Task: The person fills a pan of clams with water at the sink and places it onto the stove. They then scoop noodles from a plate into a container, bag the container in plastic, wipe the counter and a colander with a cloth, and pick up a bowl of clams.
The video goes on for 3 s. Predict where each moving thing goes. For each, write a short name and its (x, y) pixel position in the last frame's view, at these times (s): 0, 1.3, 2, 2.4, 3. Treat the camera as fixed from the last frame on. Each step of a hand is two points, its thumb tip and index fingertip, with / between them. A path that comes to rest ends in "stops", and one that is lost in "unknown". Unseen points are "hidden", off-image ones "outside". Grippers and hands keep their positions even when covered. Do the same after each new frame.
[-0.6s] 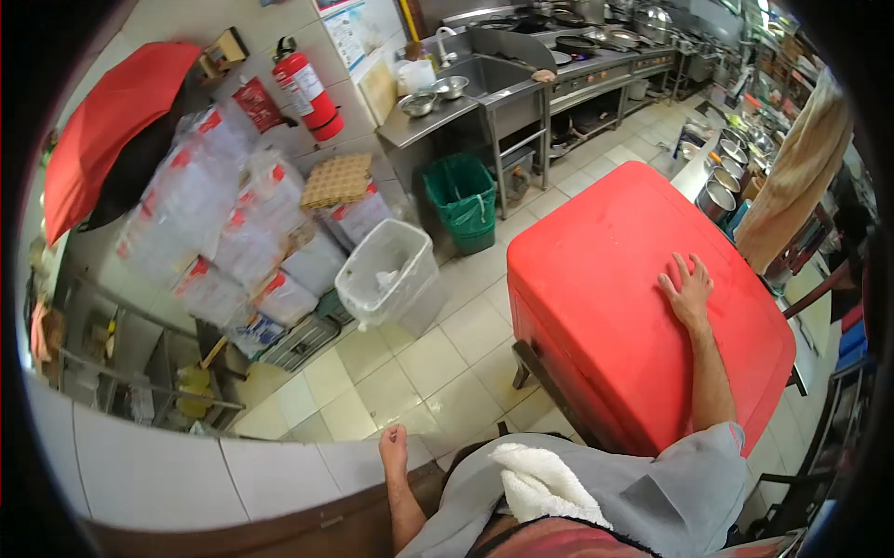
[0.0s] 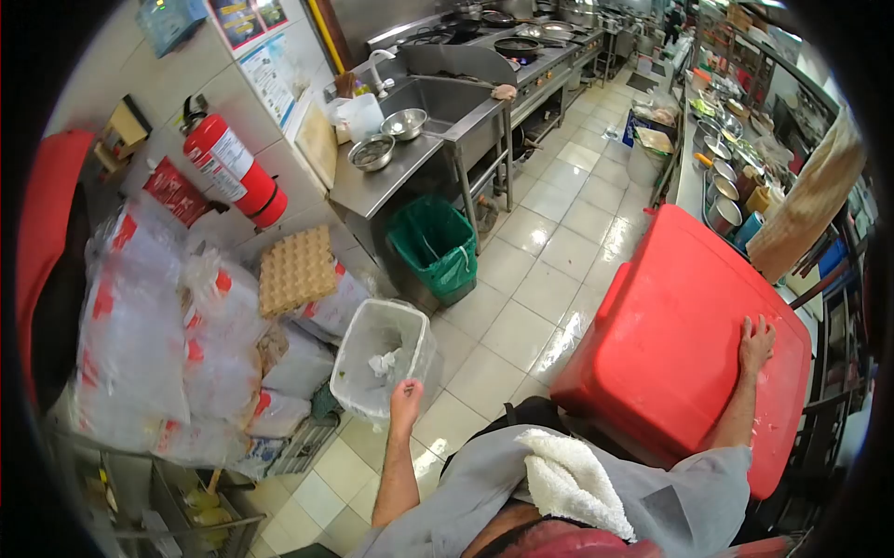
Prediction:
steel bowl of clams: (372, 152) (374, 148) (455, 79) (545, 47) (595, 39)
left hand: (420, 385)/(418, 384) (364, 161)/(365, 167) (444, 77)/(436, 89) (532, 44)/(530, 48) (585, 39)/(586, 42)
right hand: (748, 321)/(763, 316) (631, 111)/(635, 107) (603, 90)/(604, 90) (618, 88)/(619, 89) (652, 129)/(652, 133)

